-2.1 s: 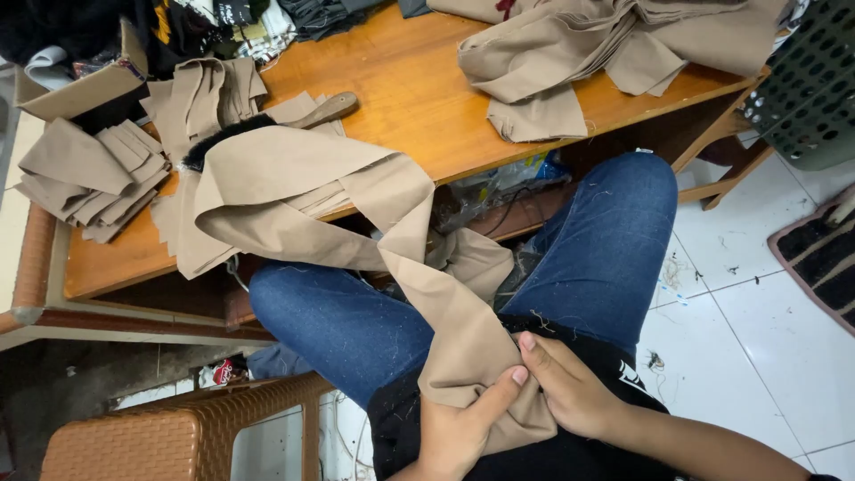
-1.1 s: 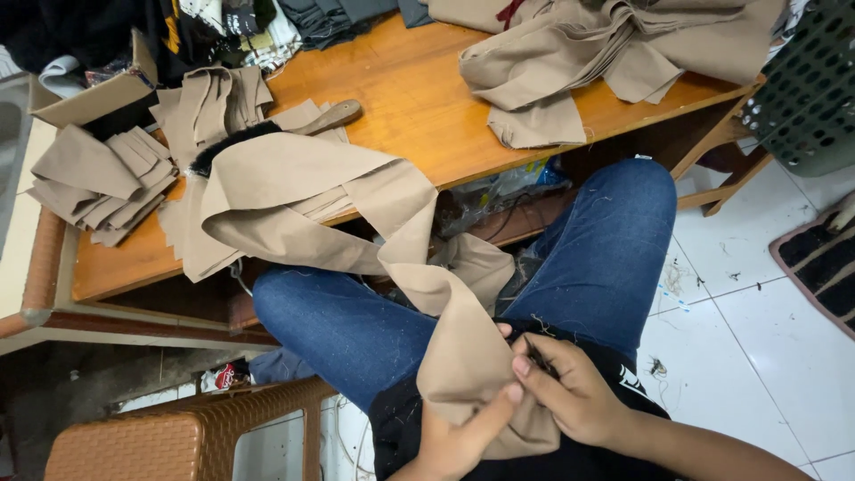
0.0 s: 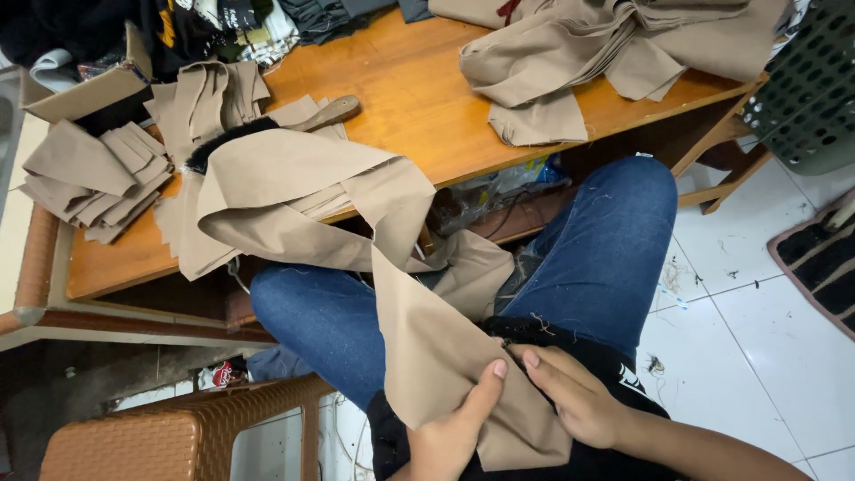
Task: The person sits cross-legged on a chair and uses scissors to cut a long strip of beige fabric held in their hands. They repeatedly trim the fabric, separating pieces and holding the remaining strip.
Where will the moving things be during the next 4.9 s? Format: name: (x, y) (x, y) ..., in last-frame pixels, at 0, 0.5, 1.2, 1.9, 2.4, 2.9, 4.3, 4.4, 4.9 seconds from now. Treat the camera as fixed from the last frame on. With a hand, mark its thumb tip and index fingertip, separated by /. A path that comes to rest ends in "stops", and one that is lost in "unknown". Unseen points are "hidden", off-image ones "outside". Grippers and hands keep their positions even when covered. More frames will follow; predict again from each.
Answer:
long beige fabric strip: (395, 275) (399, 275) (402, 275) (413, 275) (417, 275) (418, 275) (421, 273) stops
right hand: (524, 351)/(473, 365) (522, 349)/(497, 392) (519, 346)/(513, 395) (520, 346)/(512, 396) (521, 344)/(496, 390) (519, 345)/(518, 396) (520, 346)/(531, 392) (520, 345)/(528, 393) (528, 342)/(497, 361)

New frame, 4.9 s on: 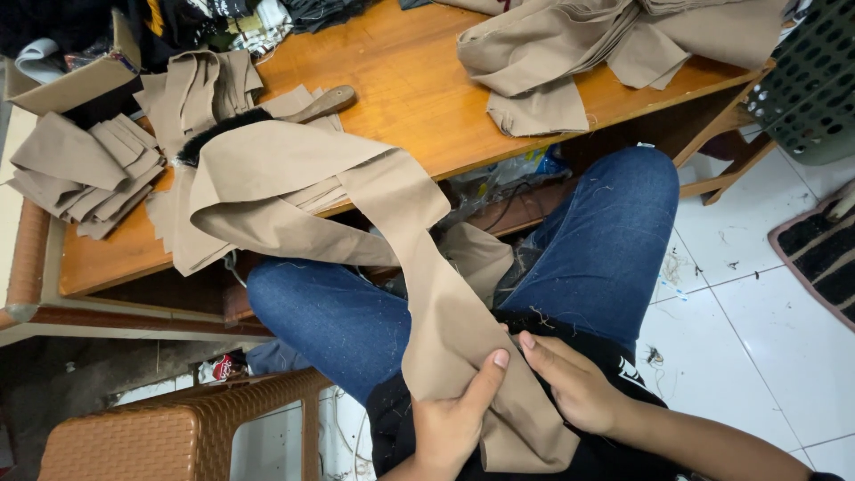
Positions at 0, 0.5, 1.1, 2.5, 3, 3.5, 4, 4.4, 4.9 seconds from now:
long beige fabric strip: (422, 267) (426, 268) (423, 266) (418, 266) (430, 267) (421, 266) (383, 266) stops
small black thread snips: (516, 339) (515, 336) (516, 336) (533, 341) (553, 350) (547, 366) (543, 365) (539, 354) (525, 356)
left hand: (500, 354)/(497, 331) (505, 354)/(501, 330) (500, 352)/(494, 326) (477, 350)/(487, 317) (479, 359)/(496, 317) (488, 368)/(469, 304) (500, 365)/(485, 315) (502, 366)/(483, 347) (504, 364)/(486, 345)
right hand: (528, 335)/(496, 354) (521, 332)/(496, 379) (524, 333)/(486, 358) (558, 351)/(512, 357) (515, 359)/(515, 342) (511, 383)/(547, 387) (510, 381)/(540, 383) (535, 368)/(528, 382) (545, 356)/(513, 354)

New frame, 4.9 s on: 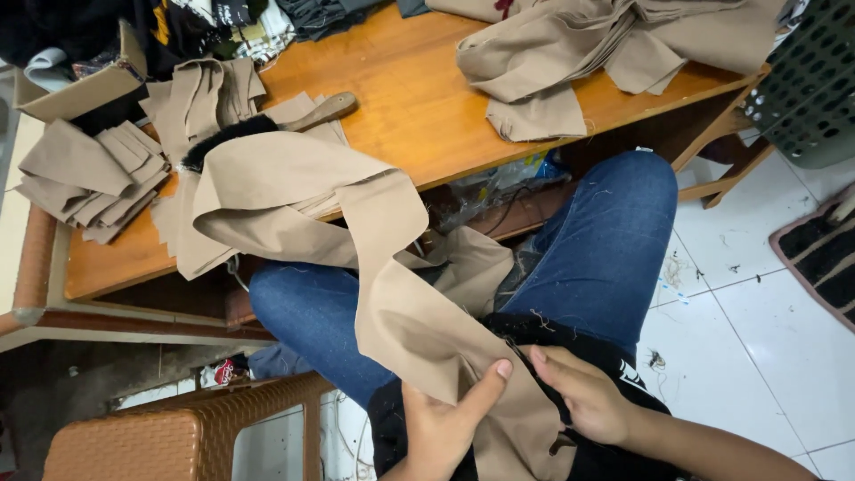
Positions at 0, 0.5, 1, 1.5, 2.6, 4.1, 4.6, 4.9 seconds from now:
long beige fabric strip: (382, 270) (385, 272) (387, 273) (388, 272) (397, 270) (404, 269) stops
small black thread snips: (525, 357) (521, 354) (518, 350) stops
right hand: (544, 357)/(513, 355) (540, 358)/(511, 367) (534, 352)/(511, 359) (532, 356)/(509, 370) (528, 347)/(517, 380) (521, 339)/(521, 390) (522, 336)/(495, 383) (523, 340)/(518, 387)

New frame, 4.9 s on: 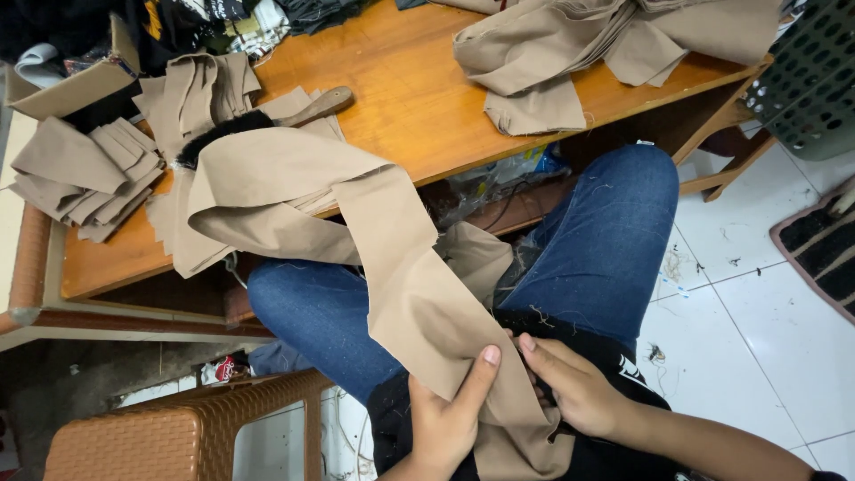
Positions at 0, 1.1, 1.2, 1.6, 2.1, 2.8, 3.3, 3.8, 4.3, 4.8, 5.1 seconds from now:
small black thread snips: (516, 341) (520, 335) (520, 335) (519, 333) (520, 329) (520, 327) (521, 326) (521, 324) (542, 344) (604, 291) (606, 291)
left hand: (491, 352)/(496, 333) (502, 359)/(503, 326) (502, 359)/(503, 326) (504, 360)/(504, 325) (509, 362)/(504, 324) (512, 363)/(506, 323) (512, 365)/(505, 330) (512, 367)/(506, 346) (493, 354)/(485, 309) (483, 372)/(470, 350) (497, 363)/(464, 331)
right hand: (522, 336)/(517, 383) (524, 330)/(525, 377) (525, 328)/(529, 378) (523, 329)/(523, 379) (524, 321)/(531, 368) (524, 323)/(496, 364) (523, 319)/(518, 368) (526, 317)/(510, 367) (508, 357)/(513, 355) (590, 276)/(558, 298) (577, 291)/(561, 301)

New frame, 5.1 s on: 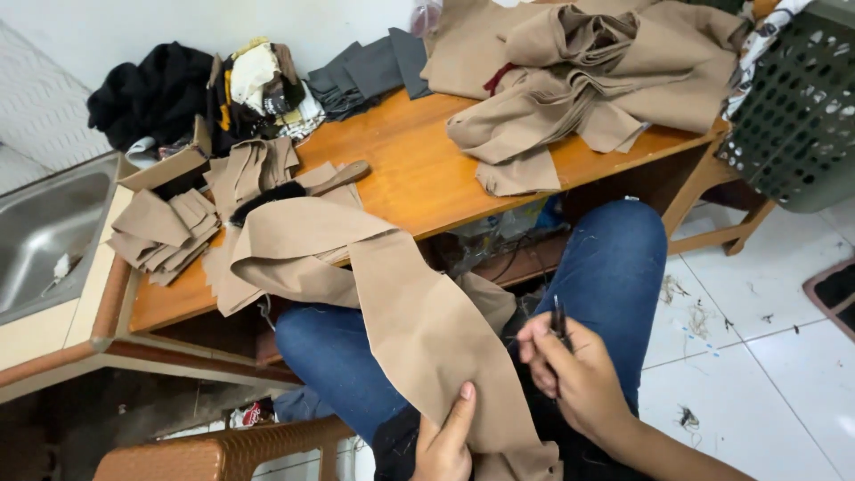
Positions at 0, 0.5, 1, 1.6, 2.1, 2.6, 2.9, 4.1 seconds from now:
long beige fabric strip: (406, 301) (392, 316) (395, 320) (396, 321) (393, 318) (392, 311) (375, 321) (300, 362)
small black thread snips: (560, 327) (513, 369) (509, 366) (533, 360) (534, 356) (525, 420) (526, 403) (532, 363)
left hand: (469, 391)/(447, 364) (495, 399)/(473, 345) (498, 402)/(482, 348) (499, 404)/(483, 350) (486, 397)/(487, 365) (427, 379)/(473, 334) (416, 372)/(408, 295) (360, 384)/(351, 315)
right hand: (535, 326)/(523, 336) (514, 360)/(483, 386) (510, 358)/(470, 384) (505, 367)/(508, 373) (509, 355)/(499, 355) (494, 430)/(510, 439) (494, 409)/(503, 415) (507, 356)/(496, 363)

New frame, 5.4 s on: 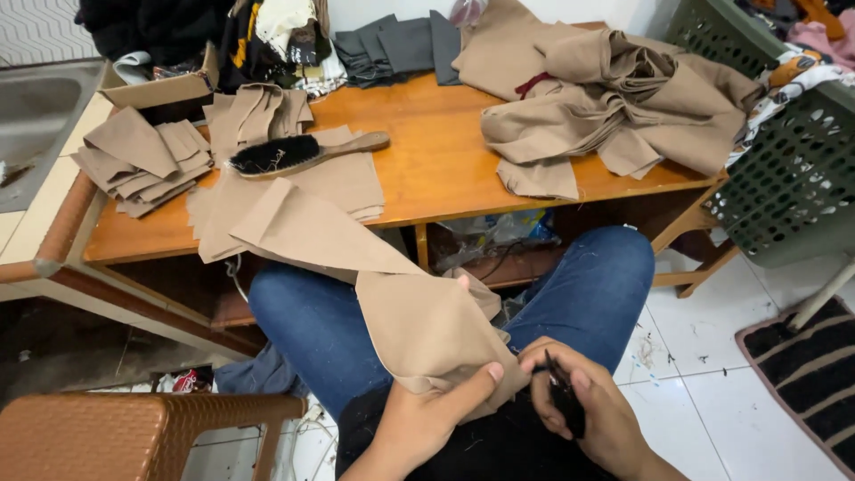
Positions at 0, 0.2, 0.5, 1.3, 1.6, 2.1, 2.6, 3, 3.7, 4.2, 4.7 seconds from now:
small black thread snips: (561, 387) (558, 402) (546, 382) (531, 365) (532, 366) (528, 366) stops
left hand: (492, 366)/(490, 341) (503, 378)/(448, 279) (501, 385)/(502, 360) (504, 365)/(494, 333) (511, 373)/(492, 324) (511, 373)/(508, 365) (514, 376)/(513, 360) (515, 377)/(513, 363) (514, 376)/(510, 360) (523, 381)/(521, 355) (525, 382)/(525, 358)
right hand: (572, 364)/(518, 374) (562, 377)/(515, 383) (548, 357)/(529, 393) (541, 363)/(511, 380) (540, 368)/(494, 362) (536, 367)/(493, 381) (534, 367)/(502, 395) (533, 365)/(507, 401) (531, 363)/(521, 406) (536, 361)/(520, 399) (536, 359)/(528, 404)

